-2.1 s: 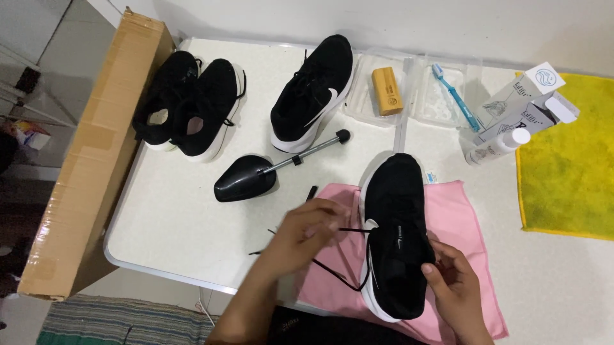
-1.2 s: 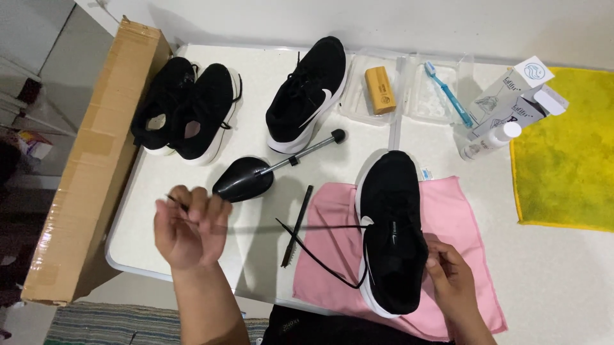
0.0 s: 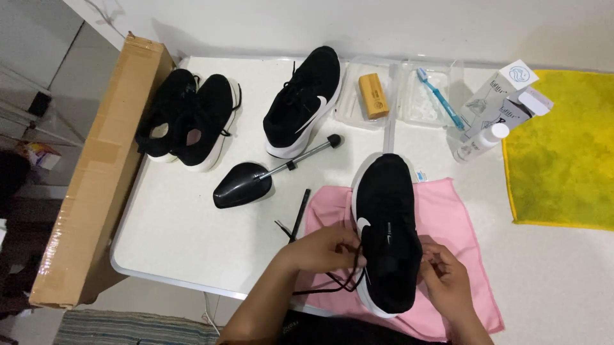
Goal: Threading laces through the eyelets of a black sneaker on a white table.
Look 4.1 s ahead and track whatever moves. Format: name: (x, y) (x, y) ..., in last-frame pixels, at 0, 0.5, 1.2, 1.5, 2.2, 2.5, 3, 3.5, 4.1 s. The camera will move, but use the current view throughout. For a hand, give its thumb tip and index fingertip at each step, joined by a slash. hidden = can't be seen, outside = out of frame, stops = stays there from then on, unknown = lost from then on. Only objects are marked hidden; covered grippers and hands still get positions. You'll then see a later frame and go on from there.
black sneaker with white swoosh: (387, 234) (386, 235) (387, 234) (386, 236) (385, 237) (386, 245) (387, 238) (367, 239) (370, 237)
black shoelace: (343, 278) (327, 213) (310, 200) (285, 214) (325, 221) (391, 224) (387, 209) (369, 203) (353, 204)
left hand: (364, 261)/(356, 266) (296, 207)/(292, 206) (250, 227)/(235, 169) (206, 212)/(225, 199) (289, 170)/(298, 141) (413, 234)/(404, 228) (388, 204)/(383, 212) (360, 198)/(357, 207) (349, 199)/(350, 206)
right hand: (423, 261)/(417, 252) (421, 261)/(417, 250) (421, 260)/(415, 251) (421, 260)/(415, 250) (421, 257)/(415, 250) (421, 258)/(418, 249) (416, 263)/(412, 256) (376, 266)/(387, 244) (384, 267)/(384, 249)

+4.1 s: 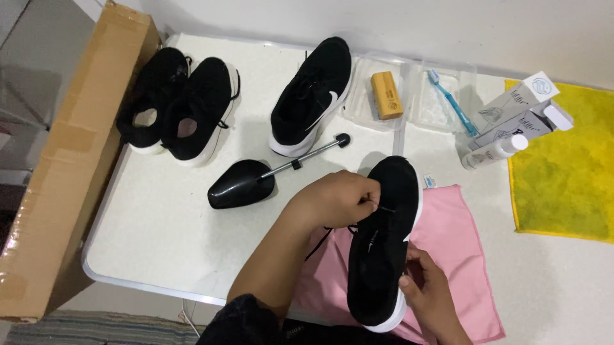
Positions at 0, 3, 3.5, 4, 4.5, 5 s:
black sneaker with white swoosh: (383, 243) (427, 256) (423, 259) stops
black shoelace: (372, 211) (443, 247) (433, 248) (432, 246) (413, 258) (410, 258)
left hand: (368, 205)/(368, 213) (410, 270)/(443, 251) (390, 264)/(394, 272) (396, 267)/(414, 254) (388, 248)/(406, 233) (388, 246)/(412, 246)

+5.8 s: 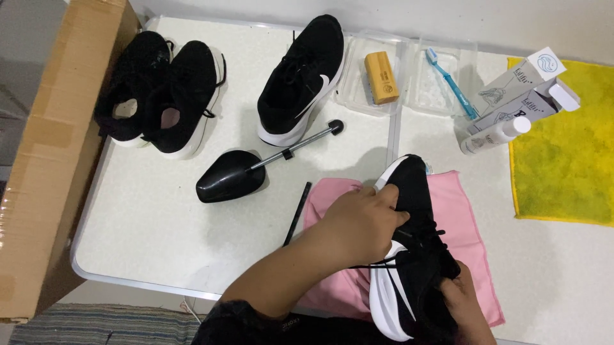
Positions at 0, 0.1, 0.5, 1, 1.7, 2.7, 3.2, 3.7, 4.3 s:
black sneaker with white swoosh: (413, 249) (413, 249) (410, 245) (391, 260) (416, 276) (401, 246) (391, 267) (399, 267) (403, 255)
black shoelace: (401, 251) (401, 251) (389, 243) (342, 248) (347, 294) (354, 238) (337, 242) (336, 211) (348, 213)
left hand: (383, 234)/(407, 217) (383, 234)/(404, 220) (393, 216)/(403, 204) (382, 194)/(387, 165) (408, 229)/(411, 203) (394, 173)/(398, 150) (352, 144)/(374, 128) (420, 230)/(409, 237) (422, 230)/(418, 235)
right hand: (437, 280)/(445, 283) (437, 281)/(445, 283) (432, 279)/(424, 260) (417, 301)/(427, 292) (449, 324)/(468, 308) (462, 307)/(455, 298) (456, 303)/(454, 298) (431, 253)/(438, 234) (439, 244)/(438, 231)

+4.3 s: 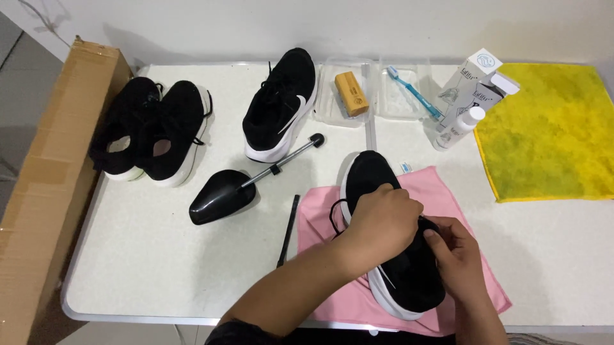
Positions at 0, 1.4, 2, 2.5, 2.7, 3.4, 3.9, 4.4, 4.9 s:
black shoelace: (338, 213) (340, 226) (339, 221) (343, 221) (343, 220) (404, 201) (392, 219) (393, 219) (394, 226)
left hand: (409, 217)/(407, 223) (420, 229)/(420, 226) (408, 223)/(411, 219) (412, 223)/(418, 220) (416, 224)/(421, 219) (392, 189)/(398, 193) (372, 212)/(382, 223) (377, 212)/(382, 224) (371, 216)/(386, 218)
right hand: (428, 232)/(425, 220) (432, 235)/(428, 225) (435, 234)/(428, 221) (437, 233)/(429, 224) (437, 234)/(429, 224) (435, 234)/(427, 223) (428, 239)/(428, 221) (402, 246)/(403, 235) (397, 239)/(396, 235)

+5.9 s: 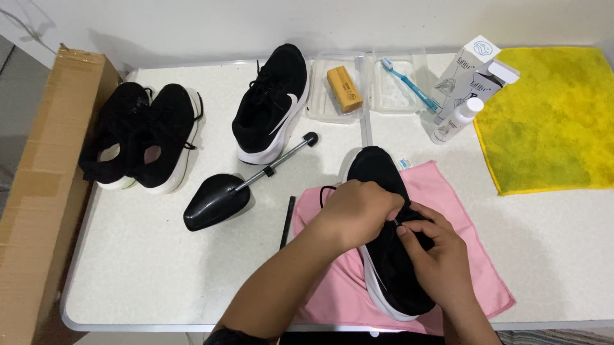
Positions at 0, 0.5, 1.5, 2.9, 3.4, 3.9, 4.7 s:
black shoelace: (396, 221) (397, 221) (401, 224) (493, 227) (500, 249) (508, 273) hidden
left hand: (372, 214)/(383, 220) (379, 215)/(385, 223) (387, 216)/(393, 219) (394, 237)/(400, 220) (395, 194)/(410, 195) (432, 222)/(470, 207) (418, 235)/(453, 225)
right hand: (402, 230)/(397, 226) (404, 229)/(399, 223) (407, 234)/(405, 229) (584, 238)/(600, 228) unknown

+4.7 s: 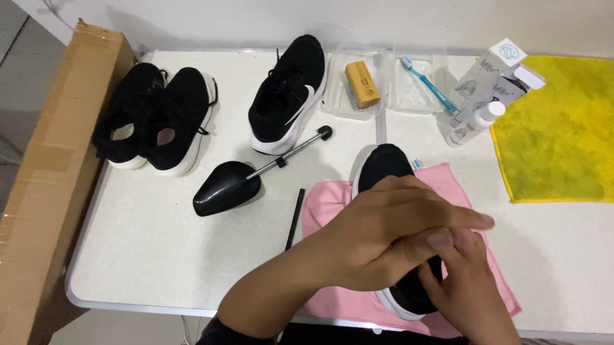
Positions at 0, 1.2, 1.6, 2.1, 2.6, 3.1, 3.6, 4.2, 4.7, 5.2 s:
black sneaker with white swoosh: (395, 233) (404, 233) stops
black shoelace: hidden (447, 258) (467, 206) (457, 169) (456, 192) (452, 181) (412, 207) (426, 226) (432, 228) (426, 216)
left hand: (446, 231)/(482, 223) (434, 246)/(451, 210) (442, 203)/(448, 212) (417, 210)/(423, 196) (397, 247)/(403, 216) (392, 198)/(445, 185) (397, 199)/(395, 188) (429, 225)/(421, 224) (427, 227)/(423, 232) (430, 210)/(414, 217)
right hand: (420, 259)/(423, 236) (457, 242)/(454, 252) (457, 243)/(450, 238) (411, 253)/(417, 239) (428, 251)/(431, 245) (437, 247)/(457, 232) (429, 242)/(438, 227) (436, 242)/(440, 233) (439, 244)/(438, 233) (442, 242)/(440, 224)

